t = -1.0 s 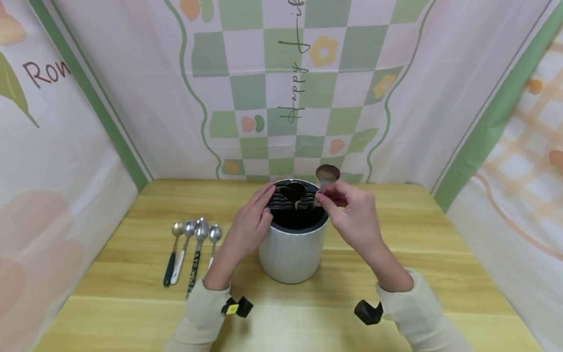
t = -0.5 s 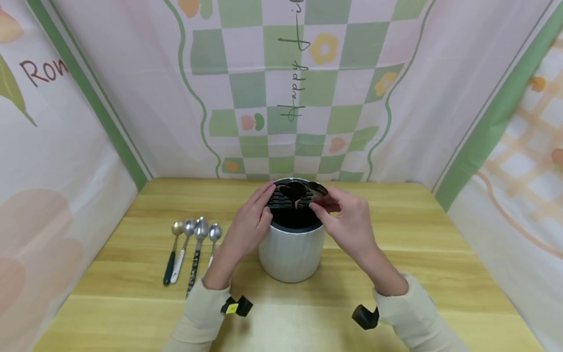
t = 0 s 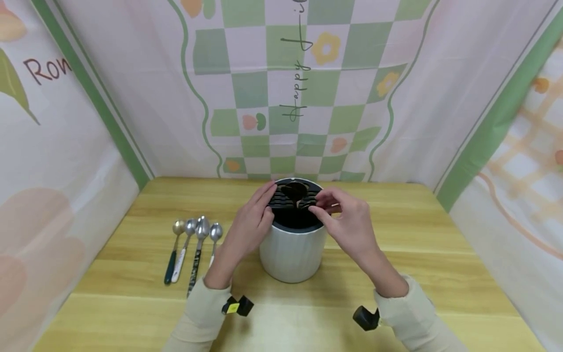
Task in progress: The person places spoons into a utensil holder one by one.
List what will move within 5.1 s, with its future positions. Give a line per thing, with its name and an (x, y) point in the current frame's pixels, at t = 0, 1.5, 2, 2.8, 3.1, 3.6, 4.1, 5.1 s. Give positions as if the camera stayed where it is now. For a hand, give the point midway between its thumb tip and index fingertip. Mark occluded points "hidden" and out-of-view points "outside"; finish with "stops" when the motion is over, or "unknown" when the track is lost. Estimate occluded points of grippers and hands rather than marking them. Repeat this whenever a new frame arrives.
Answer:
large spoon with black patterned handle: (198, 252) (198, 252) (198, 252) (198, 252) (211, 248) (212, 248) (214, 242) (238, 231)
right hand: (325, 205) (321, 189) unknown

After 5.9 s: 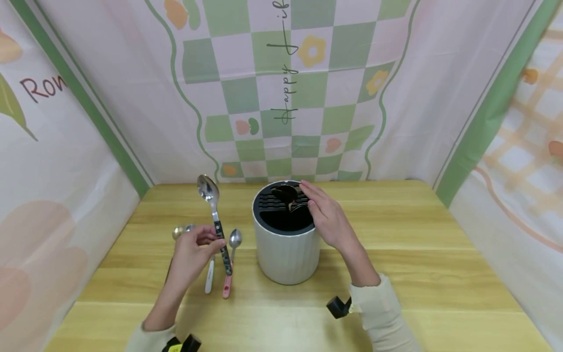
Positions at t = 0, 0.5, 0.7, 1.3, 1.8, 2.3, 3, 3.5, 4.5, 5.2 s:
large spoon with black patterned handle: (218, 226) (226, 211) (229, 204) (234, 185) (249, 172) (264, 185) (270, 195) (272, 200) (258, 206) (258, 206)
left hand: (234, 240) (242, 226) (247, 220) (257, 200) (272, 188) (283, 197) (288, 202) (285, 201) (240, 228) (226, 257)

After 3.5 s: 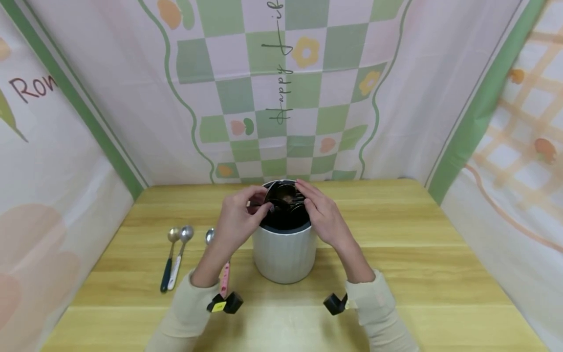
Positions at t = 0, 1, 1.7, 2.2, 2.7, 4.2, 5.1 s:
large spoon with black patterned handle: (268, 198) (254, 202) stops
spoon with pale blue-white handle: (209, 241) (209, 241) (209, 241) (208, 260) (209, 257) (220, 234) (233, 219)
left hand: (281, 200) (237, 227) (222, 257) (221, 268) (223, 267) (237, 241) (251, 226)

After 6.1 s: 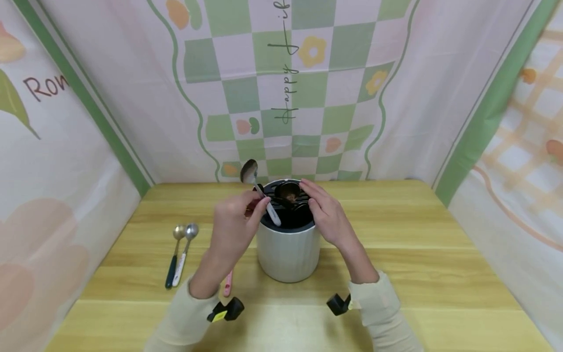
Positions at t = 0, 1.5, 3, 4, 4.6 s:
spoon with pale blue-white handle: (264, 197) (271, 206) stops
spoon with pink handle: (230, 280) (230, 280) (231, 260) (233, 244) (236, 235)
left hand: (279, 201) (256, 216) (244, 266) (247, 250) (249, 241)

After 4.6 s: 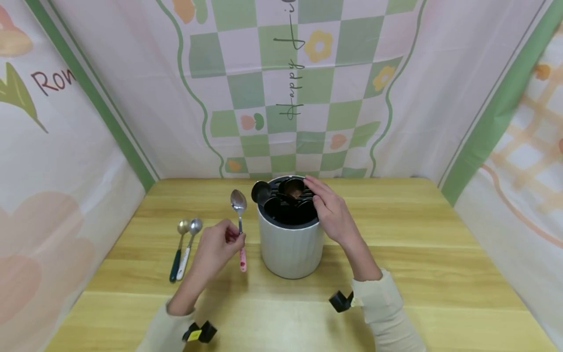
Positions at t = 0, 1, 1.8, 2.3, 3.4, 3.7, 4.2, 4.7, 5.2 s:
spoon with pink handle: (241, 232) (247, 198) (272, 190) (278, 201) hidden hidden hidden hidden hidden
left hand: (253, 237) (262, 205) (286, 197) (285, 202) (232, 217) (212, 221) (201, 235) (199, 253) (203, 254)

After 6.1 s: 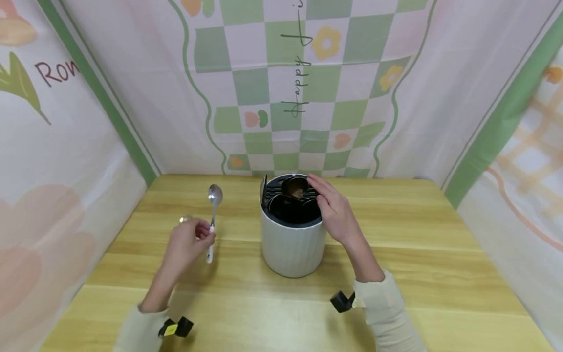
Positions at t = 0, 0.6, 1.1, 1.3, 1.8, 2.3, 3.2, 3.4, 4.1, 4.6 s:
spoon with white floral handle: (213, 224) (231, 209) (251, 200) (260, 195) (274, 184) (280, 192) (274, 197) (279, 202) (269, 202) (269, 202)
left hand: (224, 233) (244, 220) (264, 213) (273, 209) (287, 198) (292, 201) (288, 205) (285, 206) (268, 205) (235, 221)

